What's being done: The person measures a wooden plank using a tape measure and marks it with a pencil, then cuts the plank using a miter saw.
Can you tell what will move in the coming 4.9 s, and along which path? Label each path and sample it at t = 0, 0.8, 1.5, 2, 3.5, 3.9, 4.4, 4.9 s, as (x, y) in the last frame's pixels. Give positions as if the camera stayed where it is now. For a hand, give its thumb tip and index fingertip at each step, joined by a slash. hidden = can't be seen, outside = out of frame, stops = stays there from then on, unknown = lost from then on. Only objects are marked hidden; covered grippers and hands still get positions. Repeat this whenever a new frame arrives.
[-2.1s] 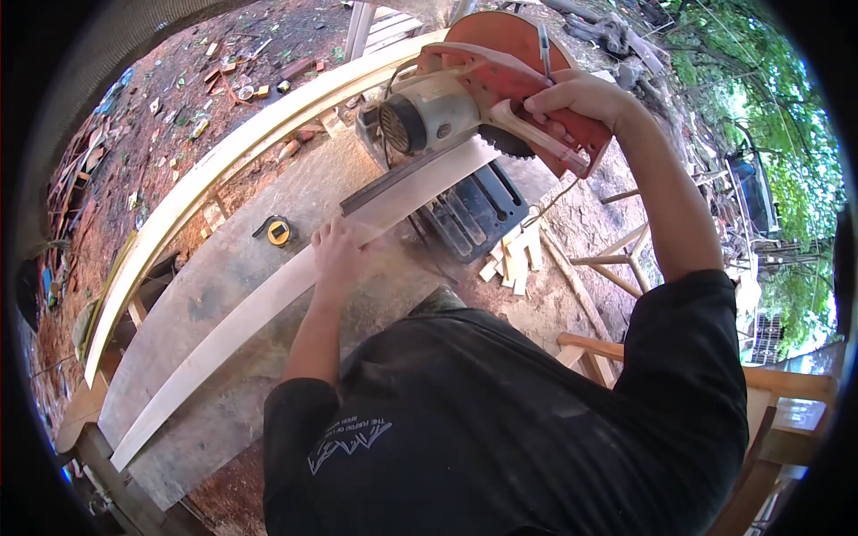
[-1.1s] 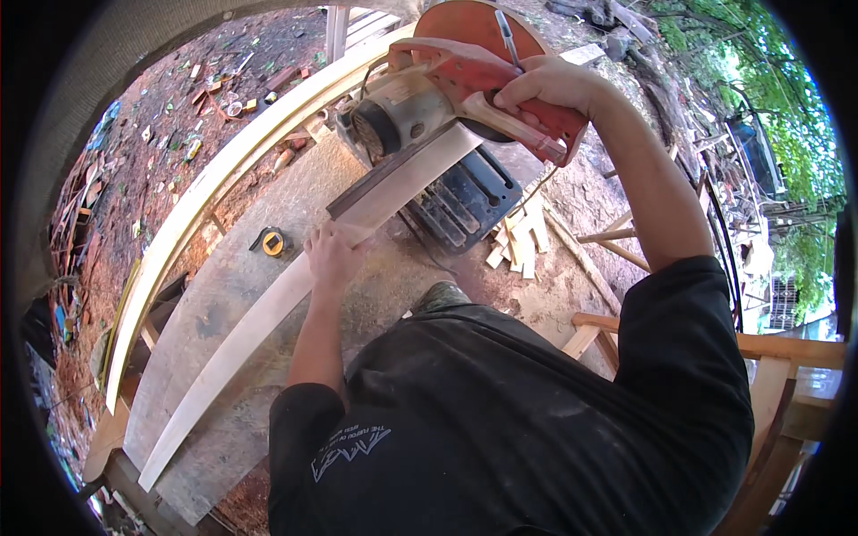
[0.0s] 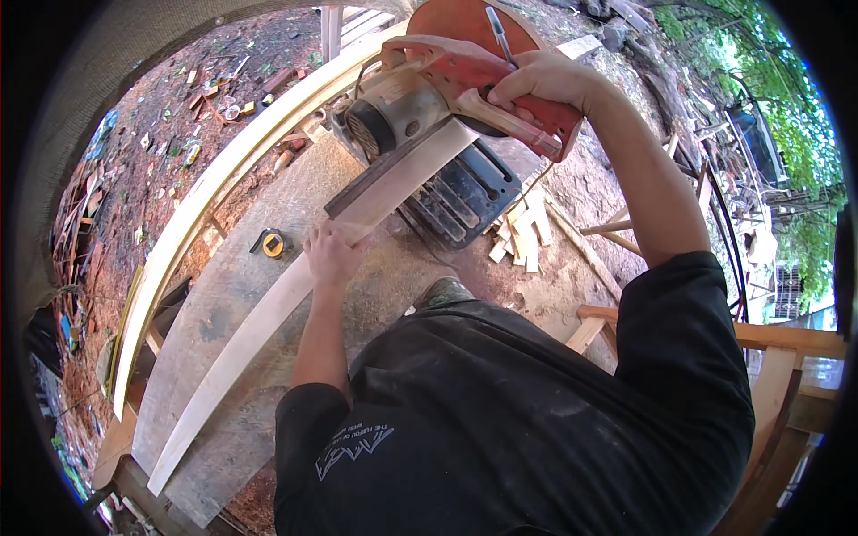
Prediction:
pale wooden plank: (295, 283) (299, 280) (302, 314) (314, 328) (292, 349) (299, 418) outside hidden
red miter saw: (456, 83) (453, 85) (425, 61) (423, 44) stops
left hand: (366, 241)/(344, 234) (366, 238)/(345, 234) (364, 265)/(339, 256) (346, 325)/(328, 329) (322, 322)/(321, 316) (315, 382)/(305, 372) (267, 518)/(240, 510) unknown
right hand: (497, 97)/(505, 101) (492, 100)/(503, 106) (494, 57)/(495, 59) (615, 86)/(606, 89) (528, 217)/(521, 226) (499, 252)/(495, 255) (410, 311)/(399, 292) (386, 359)/(365, 336)

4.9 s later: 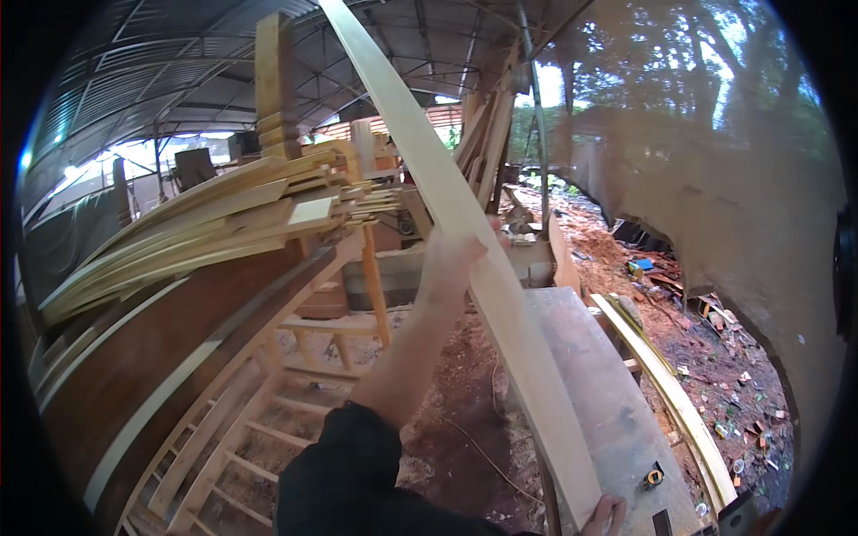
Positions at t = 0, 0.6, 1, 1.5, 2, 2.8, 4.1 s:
pale wooden plank: (480, 255) (324, 228) (217, 220) (167, 202) (146, 269) hidden hidden
yellowish wooden plank: (664, 375) (664, 375) (664, 375) (664, 375) (664, 375) (664, 375) (725, 435)
light blue marking pen: hidden hidden hidden hidden (336, 179) hidden (611, 509)
left hand: (477, 248)/(482, 217) (268, 205)/(282, 182) (180, 204)/(194, 201) (136, 189)/(155, 177) (200, 186)/(169, 174) (405, 375)/(389, 355) (686, 448)/(689, 439)
right hand: (602, 496)/(608, 497) (695, 421)/(685, 402) (702, 220)/(680, 205) (614, 127)/(575, 118) (320, 175)/(326, 140) (489, 509)/(489, 505) (622, 509)/(626, 512)

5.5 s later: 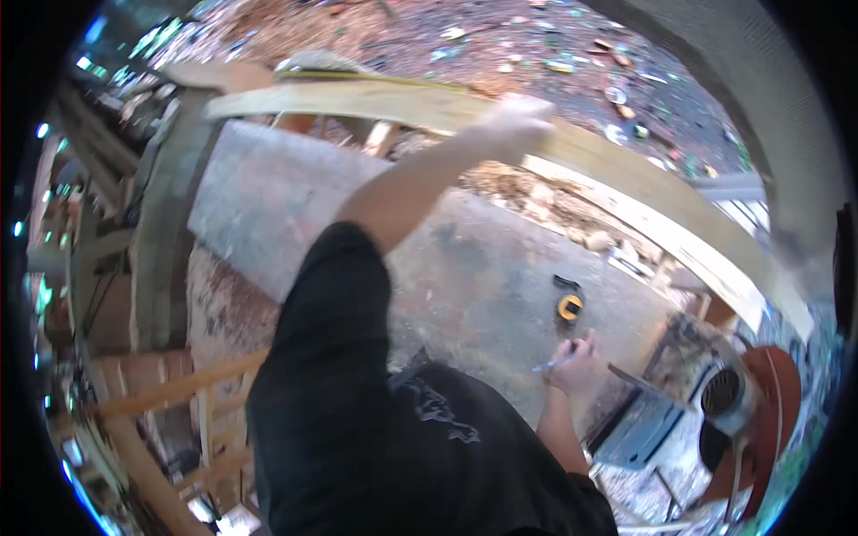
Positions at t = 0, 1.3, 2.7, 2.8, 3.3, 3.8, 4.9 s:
yellowish wooden plank: (563, 141) (628, 354) (514, 327) (515, 323) (511, 314) (515, 304) (530, 313)
red miter saw: (744, 409) (744, 409) (744, 409) (744, 409) (744, 409) (744, 409) (729, 424)
light blue marking pen: (555, 362) (616, 533) (604, 408) (605, 405) (603, 406) (613, 425) (769, 463)
left hand: (529, 146)/(542, 136) (359, 331)/(378, 301) (424, 303)/(431, 284) (424, 299)/(433, 277) (427, 296)/(438, 276) (502, 337)/(505, 310) (589, 386)/(592, 368)
right hand: (567, 342)/(576, 341) (662, 520)/(682, 481) (612, 403)/(637, 402) (613, 402)/(638, 401) (615, 399)/(639, 399) (617, 429)/(632, 415) (734, 470)/(730, 470)

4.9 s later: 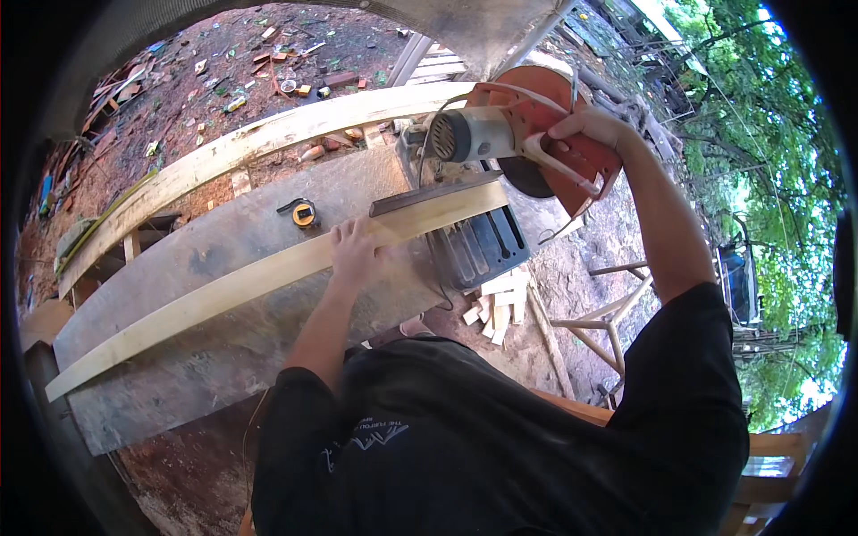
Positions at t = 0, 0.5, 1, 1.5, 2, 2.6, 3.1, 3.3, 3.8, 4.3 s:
yellowish wooden plank: (302, 260) (296, 262) (300, 261) (307, 257) (305, 255) (336, 294) stops
red miter saw: (516, 134) (516, 148) (519, 150) (509, 162) (522, 121) (542, 107) stops
light blue marking pen: (574, 91) (580, 130) (579, 140) (564, 167) (581, 134) (515, 228) (510, 208) (572, 206) (548, 205) (519, 203)
small wood offcut: hidden hidden hidden hidden (482, 186) (482, 186) (510, 191) hidden hidden hidden
left hand: (386, 251)/(372, 238) (386, 247)/(375, 238) (384, 246)/(377, 234) (382, 247)/(368, 237) (316, 245)/(319, 247) (336, 316)/(347, 319) (394, 423)/(387, 430) (393, 420)/(385, 422) (379, 369)/(377, 378) (397, 421)/(384, 425)
right hand: (554, 133)/(557, 141) (551, 165)/(556, 174) (548, 175)/(551, 181) (537, 196)/(536, 198) (587, 133)/(578, 130) (516, 220)/(521, 217) (517, 201)/(517, 202) (562, 205)/(552, 211) (505, 228)/(504, 228) (519, 216)/(517, 214)

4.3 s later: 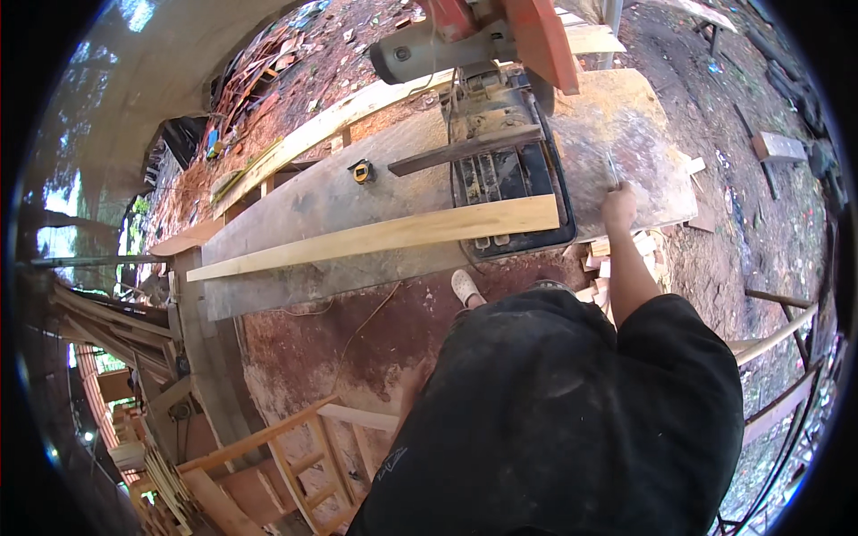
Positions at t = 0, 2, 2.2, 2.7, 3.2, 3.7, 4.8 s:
light blue marking pen: (613, 172) hidden hidden (601, 160) hidden hidden (560, 128)
left hand: (432, 366)/(422, 365) (428, 350)/(429, 363) (428, 354)/(430, 365) (431, 350)/(431, 359) (432, 348)/(433, 357) (431, 354)/(429, 364) (417, 372)/(418, 376)
right hand: (609, 188)/(611, 185) (611, 169)/(608, 165) (604, 183)/(598, 180) (611, 172)/(610, 167) (588, 169)/(581, 167) (594, 167)/(595, 165) (571, 134)/(565, 130)

